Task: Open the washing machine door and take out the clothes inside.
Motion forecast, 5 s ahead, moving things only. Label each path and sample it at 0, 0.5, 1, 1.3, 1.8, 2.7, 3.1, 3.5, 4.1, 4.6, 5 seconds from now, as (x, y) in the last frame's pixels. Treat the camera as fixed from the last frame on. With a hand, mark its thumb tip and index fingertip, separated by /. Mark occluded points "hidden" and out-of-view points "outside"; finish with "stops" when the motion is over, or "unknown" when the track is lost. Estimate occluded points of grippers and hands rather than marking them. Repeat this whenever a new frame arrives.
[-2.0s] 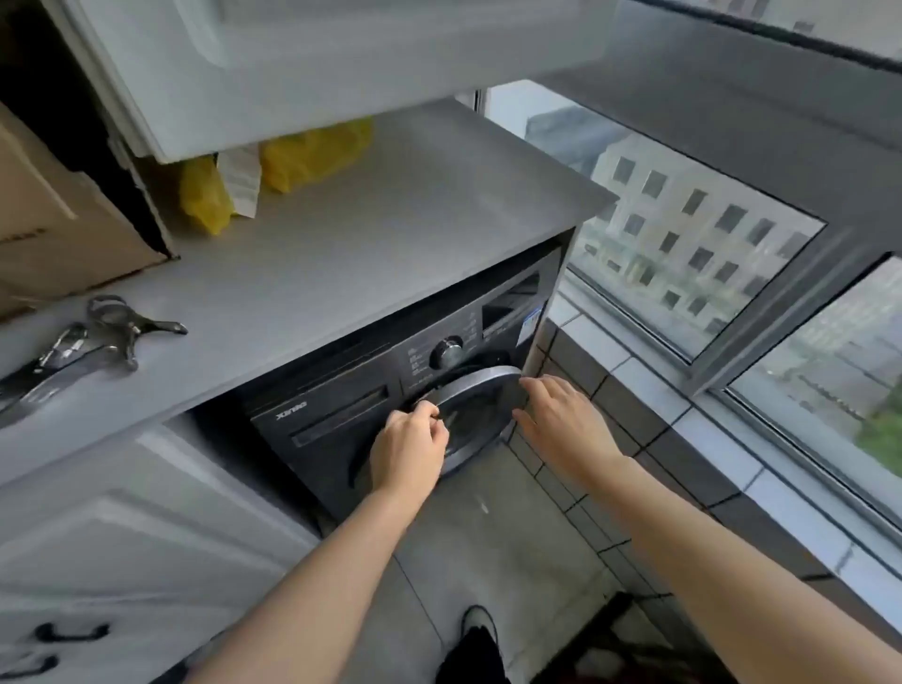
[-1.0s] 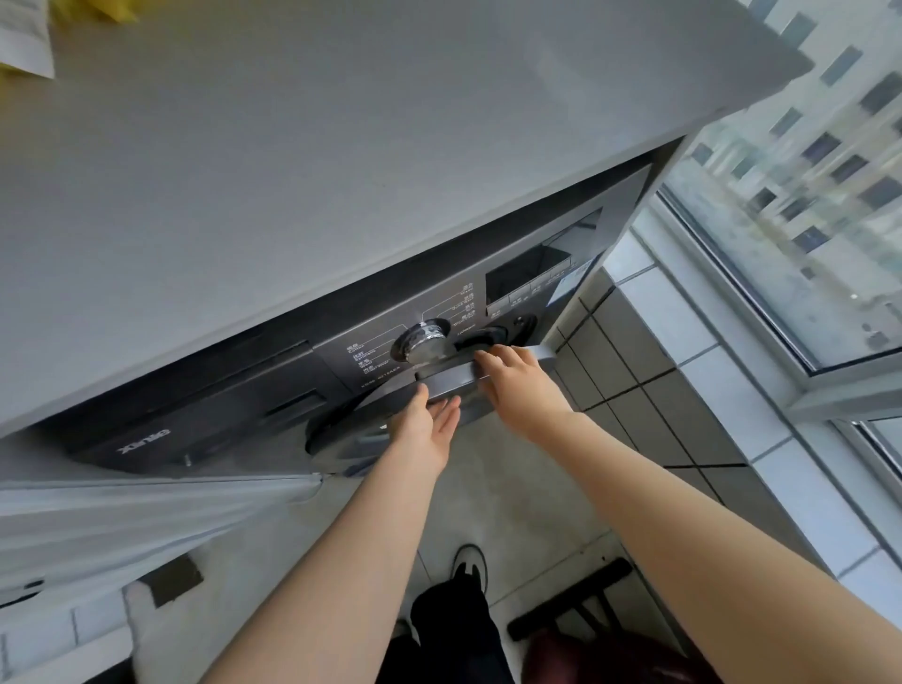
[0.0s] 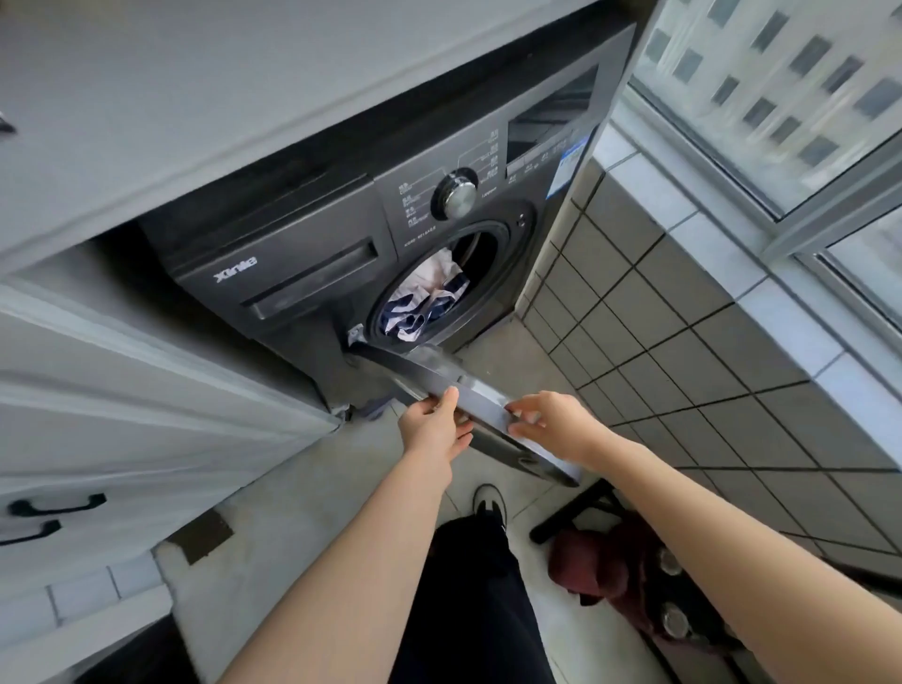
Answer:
round washing machine door: (459, 406) (431, 442) (394, 448) (370, 453) (354, 462) (269, 472) stops
pale pink garment with navy trim: (424, 293) (424, 293) (424, 293) (424, 293) (424, 293) (424, 293) (424, 293) (411, 273) (412, 279) (412, 284) (425, 307)
left hand: (453, 391)/(455, 400) (410, 459)/(407, 460) (335, 508)/(331, 497) (289, 510)/(290, 496) (241, 506)/(253, 475) (414, 369)/(418, 347) (419, 333)/(416, 303) (414, 315)/(393, 290) (423, 327)/(423, 323) (416, 347)/(423, 344) (407, 319)/(422, 334)
right hand: (510, 427)/(505, 407) (462, 522)/(443, 484) (363, 574)/(366, 540) (304, 580)/(311, 549) (337, 559)/(340, 521) (490, 353)/(485, 333) (460, 318)/(463, 295) (437, 296)/(452, 258) (416, 287)/(423, 287) (420, 321)/(414, 303) (437, 343)/(433, 332)

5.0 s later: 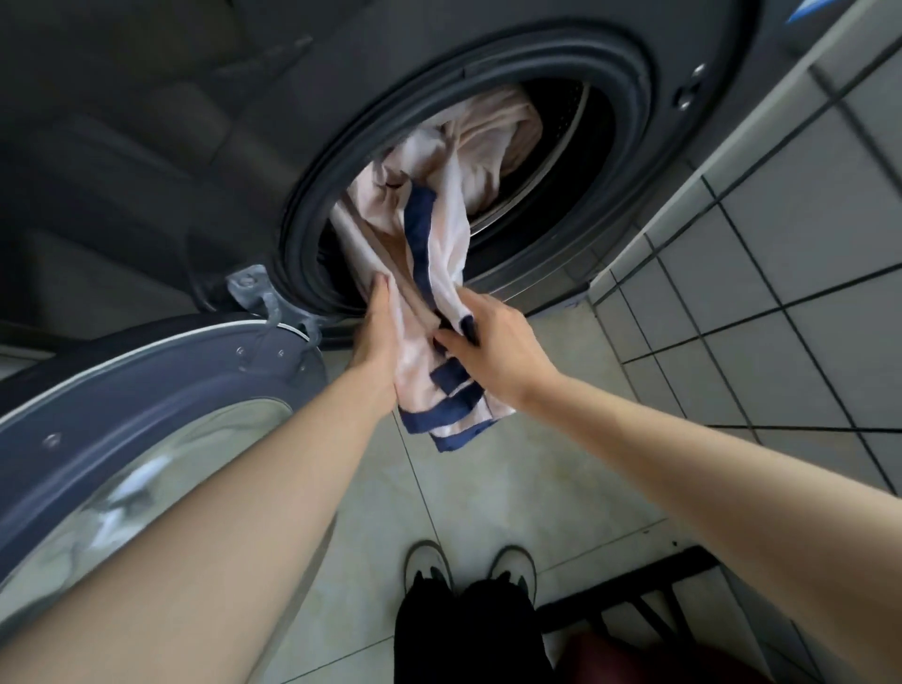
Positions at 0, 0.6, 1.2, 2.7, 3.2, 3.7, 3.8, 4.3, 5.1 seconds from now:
pale pink garment with navy trim: (430, 254) (465, 284) (432, 362) (412, 376) (390, 403) (371, 485) (369, 505) (319, 583) (291, 513)
right hand: (440, 332)/(437, 310) (505, 495)/(516, 459) (564, 334)/(538, 394) (522, 444)/(397, 386) (476, 492)/(364, 473) (445, 431)/(397, 430) (435, 432)/(391, 431) (331, 502)/(303, 521) (327, 483)/(315, 458)

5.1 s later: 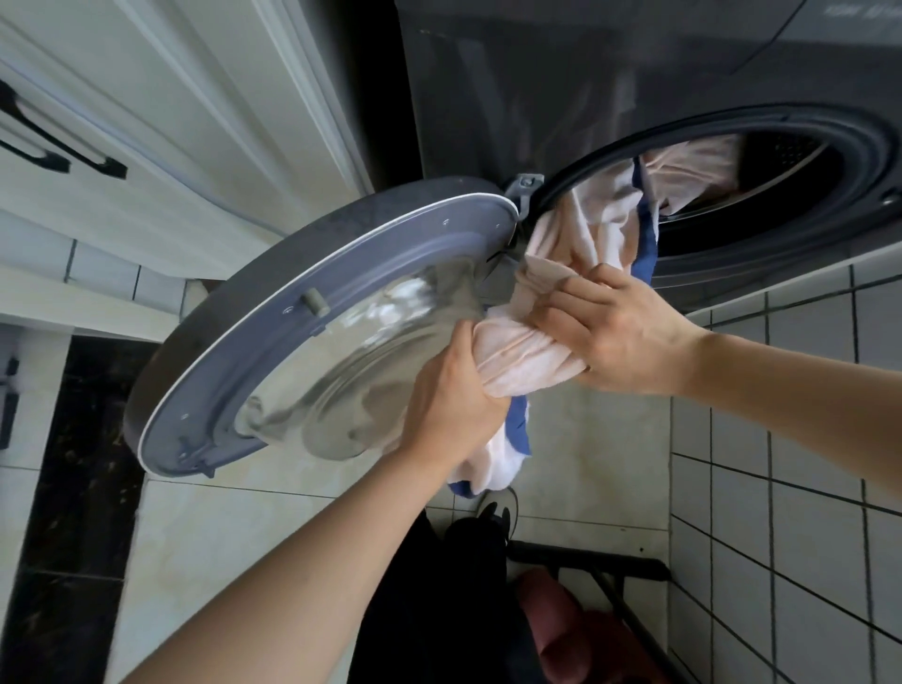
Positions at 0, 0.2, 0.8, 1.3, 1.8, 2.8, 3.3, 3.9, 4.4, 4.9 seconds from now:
pale pink garment with navy trim: (536, 331) (531, 346) (540, 350) (524, 335) (524, 355) (540, 329) (530, 369) (518, 378) (528, 382) (499, 397)
left hand: (505, 382)/(487, 345) (472, 411)/(472, 373) (449, 436)/(530, 351) (464, 400)/(516, 394) (445, 397)/(495, 405) (545, 455)/(492, 329) (464, 446)/(470, 409) (453, 426)/(459, 403) (433, 498)/(428, 381) (509, 487)/(461, 354)
right hand: (553, 328)/(539, 312) (566, 383)/(530, 338) (563, 364)/(520, 323) (550, 335)/(511, 280) (567, 309)/(546, 295) (520, 361)/(505, 322) (545, 405)/(496, 357) (555, 382)/(503, 327) (610, 341)/(594, 310) (539, 393)/(517, 365)

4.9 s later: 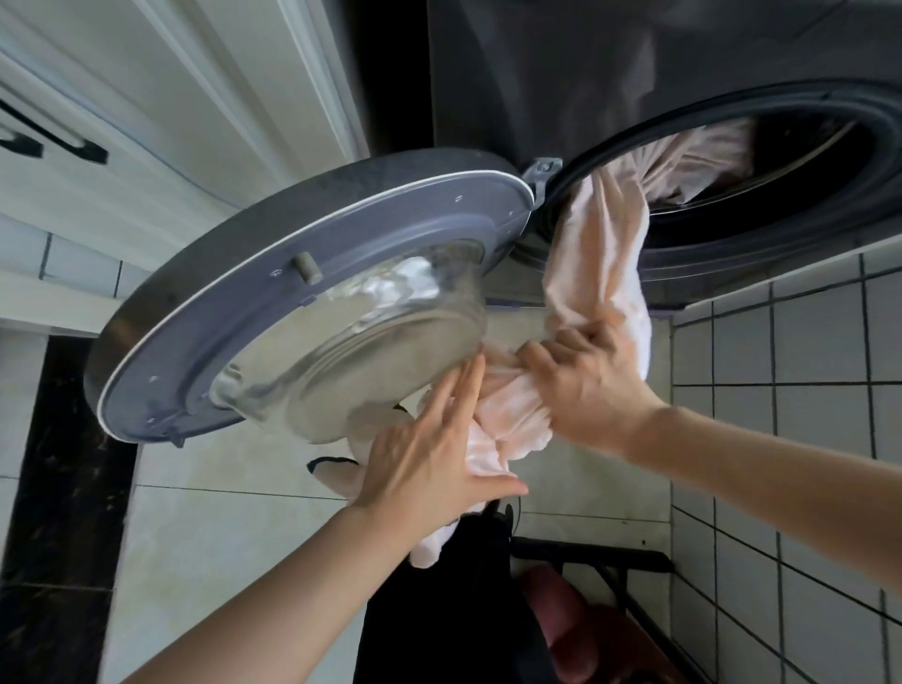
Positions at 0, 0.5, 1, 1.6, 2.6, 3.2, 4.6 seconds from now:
pale pink garment with navy trim: (519, 395) (536, 386) (529, 387) (537, 392) (519, 385) (543, 385) (563, 346)
left hand: (535, 491)/(479, 350) (487, 463)/(480, 411) (513, 462)/(486, 415) (497, 471)/(479, 361) (527, 418)/(486, 360) (469, 457)/(468, 410) (504, 378)/(466, 303)
right hand: (559, 389)/(535, 361) (540, 454)/(513, 380) (566, 388)/(497, 324) (605, 329)/(580, 317) (540, 422)/(513, 355) (582, 352)/(541, 266) (713, 326)/(689, 300)

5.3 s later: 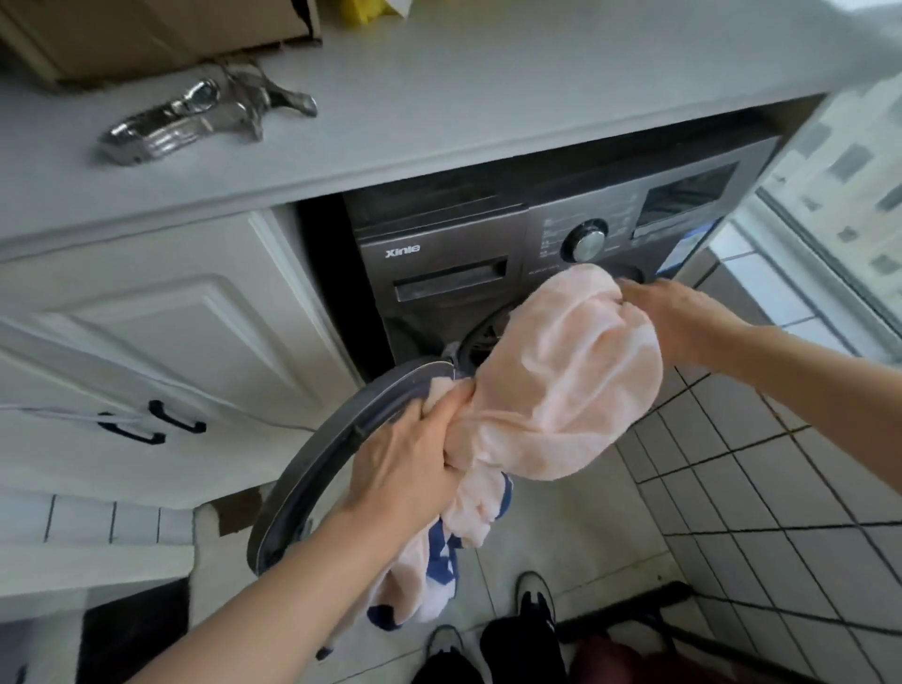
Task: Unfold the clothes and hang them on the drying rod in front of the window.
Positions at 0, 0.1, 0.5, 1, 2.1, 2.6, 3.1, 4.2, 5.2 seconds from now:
pale pink garment with navy trim: (521, 409) (520, 407) (511, 411) (498, 398) (508, 287) (469, 255) (522, 162) hidden hidden
left hand: (466, 442)/(473, 368) (465, 440)/(469, 383) (454, 432)/(445, 352) (485, 399)/(454, 206) (576, 89)/(503, 45) (496, 81)/(410, 55) outside unknown
right hand: (621, 336)/(616, 310) (639, 303)/(631, 278) (653, 253)/(651, 211) (691, 194)/(676, 154) (582, 307)/(578, 135) (617, 213)/(624, 167) (734, 143)/(735, 114) unknown

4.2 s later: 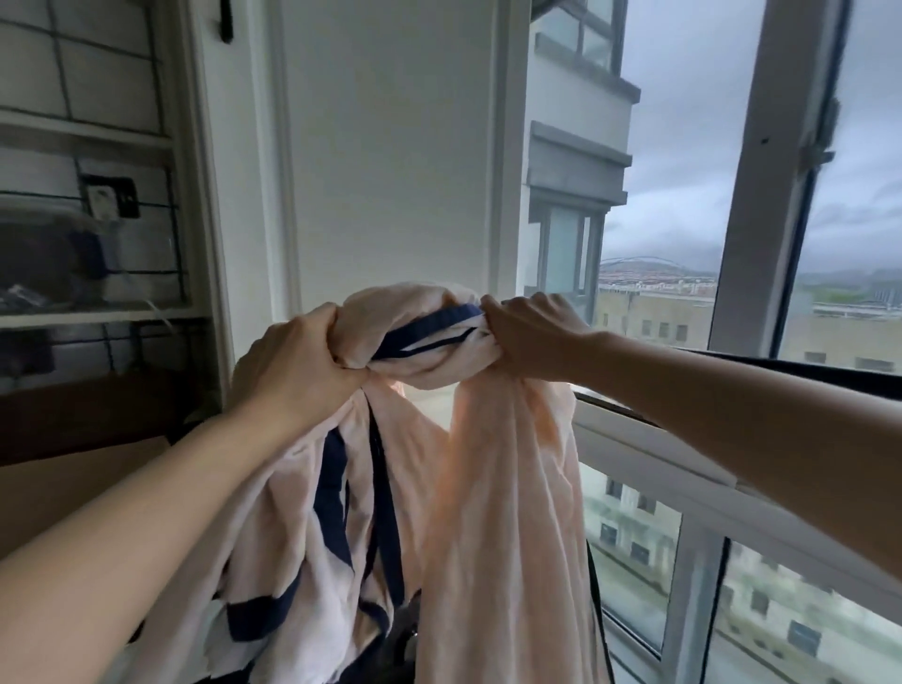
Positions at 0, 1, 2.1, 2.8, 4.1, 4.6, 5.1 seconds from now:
pale pink garment with navy trim: (409, 472) (544, 353) (584, 366) (732, 392) (753, 533) (725, 531) (766, 538)
left hand: (377, 362)/(355, 339) (561, 248)/(539, 235) (564, 271)/(558, 265) (723, 305)/(702, 288) (750, 415)/(737, 410) (715, 419)/(721, 431) (886, 400)/(819, 389)
right hand: (492, 338)/(490, 309) (637, 201)/(631, 193) (643, 239)/(644, 228) (798, 254)/(807, 226) (850, 471)/outside (803, 430)/(828, 416) (838, 434)/(859, 438)

